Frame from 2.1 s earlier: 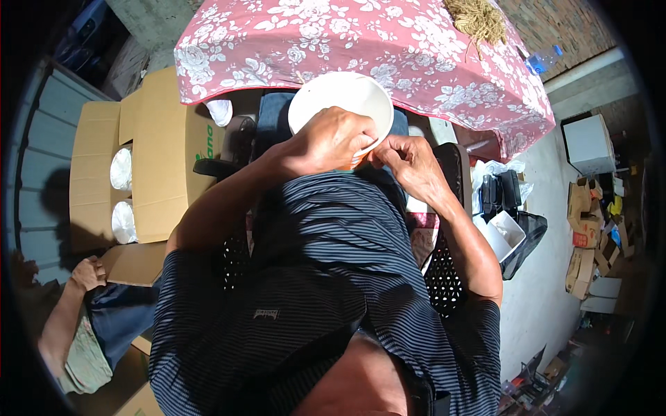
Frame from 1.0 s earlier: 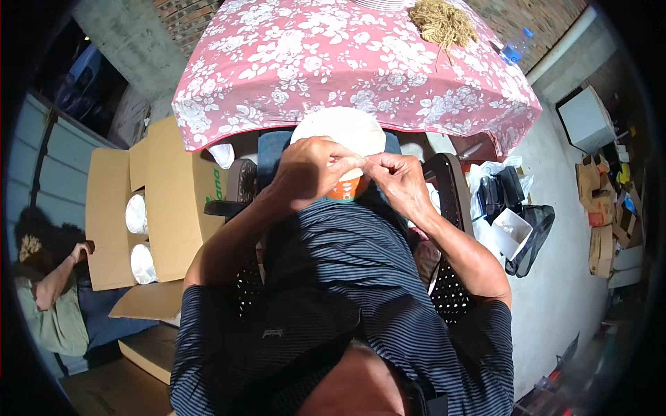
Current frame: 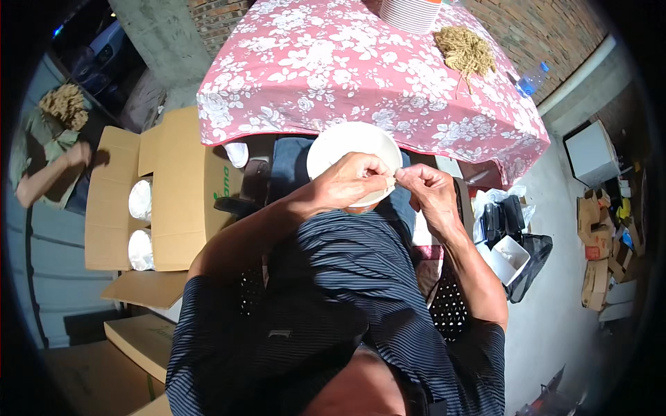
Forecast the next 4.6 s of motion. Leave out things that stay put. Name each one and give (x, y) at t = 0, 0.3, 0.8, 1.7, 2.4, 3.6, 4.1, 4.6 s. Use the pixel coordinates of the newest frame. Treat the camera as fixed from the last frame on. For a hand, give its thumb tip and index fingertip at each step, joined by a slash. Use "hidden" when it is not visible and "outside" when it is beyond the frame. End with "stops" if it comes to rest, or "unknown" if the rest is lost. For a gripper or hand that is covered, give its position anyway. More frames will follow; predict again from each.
orange paper bucket: (354, 158) (354, 161) (364, 167) (358, 166) (360, 167) (370, 166) stops
piece of twine: (393, 177) (394, 178) (396, 164) (389, 176) (401, 182) (404, 187) (400, 192) (400, 194)
left hand: (389, 180)/(387, 185) (385, 178)/(388, 184) (389, 182)/(388, 191) (383, 166)/(389, 170) (390, 170)/(390, 166) (399, 187)/(399, 185) (396, 186)/(395, 183) (393, 190)/(390, 189)
right hand: (400, 173)/(397, 181) (402, 168)/(399, 176) (410, 176)/(413, 168) (387, 188)/(394, 181) (405, 198)/(408, 191) (407, 191)/(402, 190) (404, 198)/(406, 202) (407, 200)/(405, 201)

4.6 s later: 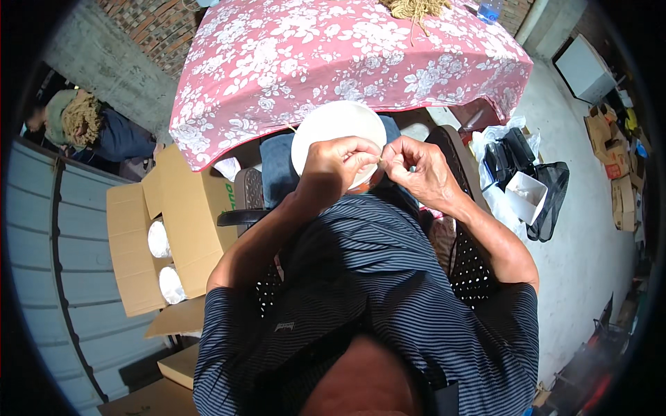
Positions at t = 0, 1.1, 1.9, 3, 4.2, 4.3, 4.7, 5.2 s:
orange paper bucket: (339, 139) (339, 141) (336, 136) (364, 123) outside outside outside outside
piece of twine: (380, 160) (385, 156) (390, 156) (404, 112) outside outside hidden hidden
left hand: (372, 158)/(370, 158) (375, 159)/(379, 164) (388, 164)/(383, 152) (363, 145)/(362, 137) (248, 77)/(238, 70) (248, 82)/(240, 73) (249, 81)/(240, 70) (242, 65)/(240, 64)
right hand: (388, 164)/(387, 166) (387, 164)/(388, 157) (400, 146)/(399, 154) (432, 99)/(439, 104) outside outside outside outside

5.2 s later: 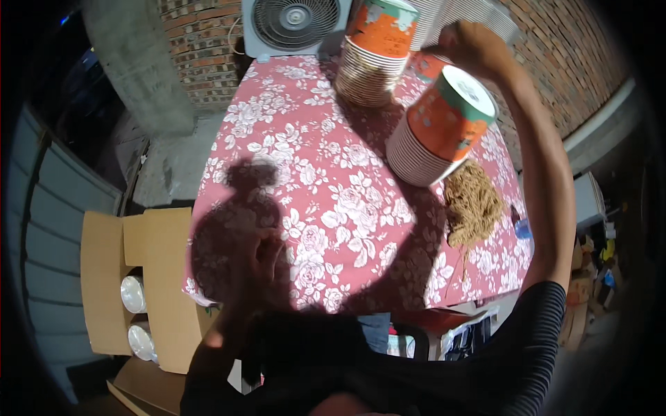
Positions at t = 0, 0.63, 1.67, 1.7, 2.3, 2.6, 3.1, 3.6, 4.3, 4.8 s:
orange paper bucket: (450, 114) (459, 117) (400, 240) (396, 240) (405, 252) (354, 313) (334, 373) (349, 381) (335, 362) (336, 372)
piece of twine: hidden hidden (456, 277) (456, 277) (458, 266) (384, 340) (371, 390) (380, 394) (358, 380) (356, 384)
left hand: (283, 243)/(281, 237) (430, 179)/(437, 172) (379, 279)/(398, 270) (374, 281)/(393, 272) (380, 301)/(400, 285) (335, 345)/(341, 331) (317, 371)/(321, 366) (327, 385)/(333, 385) (346, 375)/(346, 367) (329, 370)/(337, 358)
right hand: (432, 53)/(448, 49) (462, 88)/(477, 88) (469, 283)/(469, 277) (465, 289)/(465, 282) (435, 285)/(435, 279) (354, 382)/(345, 385) (384, 383)/(378, 380) (392, 388)/(388, 388) (373, 369)/(369, 369) (362, 379)/(370, 376)

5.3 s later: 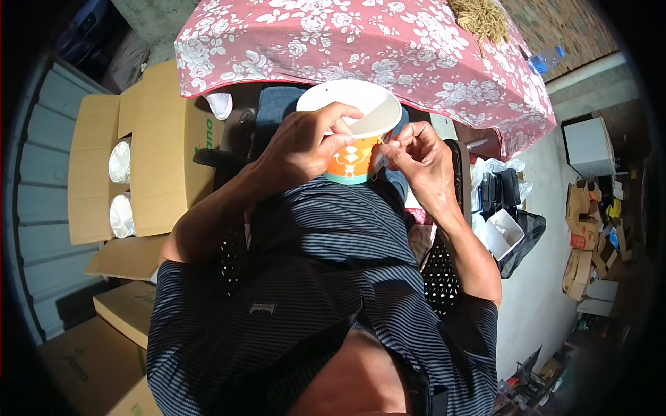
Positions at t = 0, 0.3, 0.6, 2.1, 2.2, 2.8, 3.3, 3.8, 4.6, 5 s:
orange paper bucket: (350, 130) (351, 131) (351, 131) (361, 139) (363, 138) (358, 138) (357, 136) (362, 138) (366, 136) (371, 136)
piece of twine: (379, 156) (378, 157) (374, 155) (375, 146) (368, 141) (395, 136) (387, 157) (410, 159) (414, 159) (410, 170)
left hand: (344, 138)/(357, 116) (344, 143)/(358, 118) (347, 147)/(362, 123) (369, 105)/(365, 109) (371, 110)/(356, 112) (392, 134)/(389, 133) (393, 133)/(392, 137) (411, 149)/(406, 149) (404, 151)/(394, 155) (408, 170)/(414, 157)
right hand: (386, 149)/(399, 145) (385, 148)/(398, 145) (384, 149)/(393, 137) (392, 145)/(383, 155) (394, 142)/(385, 152) (398, 143)/(392, 148) (384, 164)/(395, 155) (426, 173)/(426, 169) (412, 170)/(418, 162) (406, 184)/(407, 183)

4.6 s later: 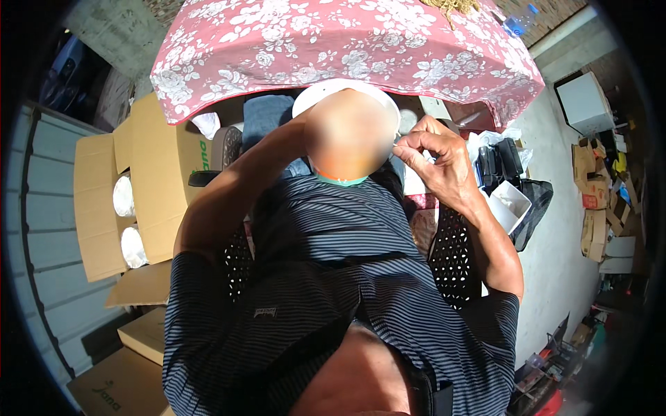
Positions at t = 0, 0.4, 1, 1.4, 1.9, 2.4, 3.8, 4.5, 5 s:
orange paper bucket: (344, 131) (347, 130) (346, 130) (345, 129) (344, 127) (343, 123) (342, 130) (345, 125) (373, 129)
piece of twine: (395, 145) (392, 157) (402, 154) (388, 149) (392, 147) (391, 150) (387, 145) (400, 150) (440, 132)
left hand: (385, 139)/(376, 145) (390, 157)/(395, 142) (390, 154)/(390, 145) (386, 151)/(388, 142) (386, 142)/(385, 138) (384, 143)/(387, 139) (382, 134)/(385, 132) (385, 147)/(384, 141) (388, 151)/(387, 145)
right hand: (396, 157)/(401, 147) (392, 172)/(393, 170) (409, 149)/(398, 150) (394, 155)/(391, 154) (394, 155)/(393, 156) (395, 154)/(392, 157) (400, 153)/(397, 156) (413, 157)/(411, 160) (467, 124)/(456, 134)

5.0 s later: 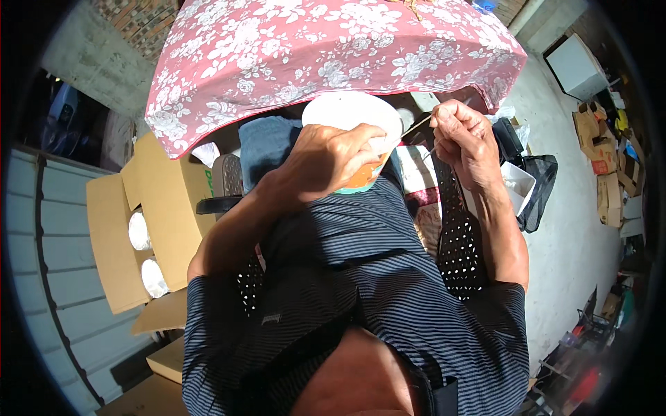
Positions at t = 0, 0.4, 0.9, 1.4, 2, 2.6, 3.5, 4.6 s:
orange paper bucket: (354, 135) (356, 141) (302, 132) (314, 143) (315, 143) (308, 145) (309, 137) (307, 135)
piece of twine: (417, 125) (393, 127) (361, 131) (330, 135) (351, 106) (334, 158) stops
left hand: (372, 153)/(370, 148) (309, 136)/(313, 127) (349, 141)/(342, 110) (318, 141)/(332, 129) (317, 143)/(326, 133) (308, 148)/(310, 131) (315, 152)/(317, 129) (324, 156)/(322, 132)
right hand: (443, 111)/(434, 124) (408, 153)/(402, 128) (323, 178)/(331, 172) (376, 138)/(349, 118) (386, 82)/(371, 78) (347, 137)/(344, 153) (347, 157)/(338, 165) (346, 152)/(339, 160)

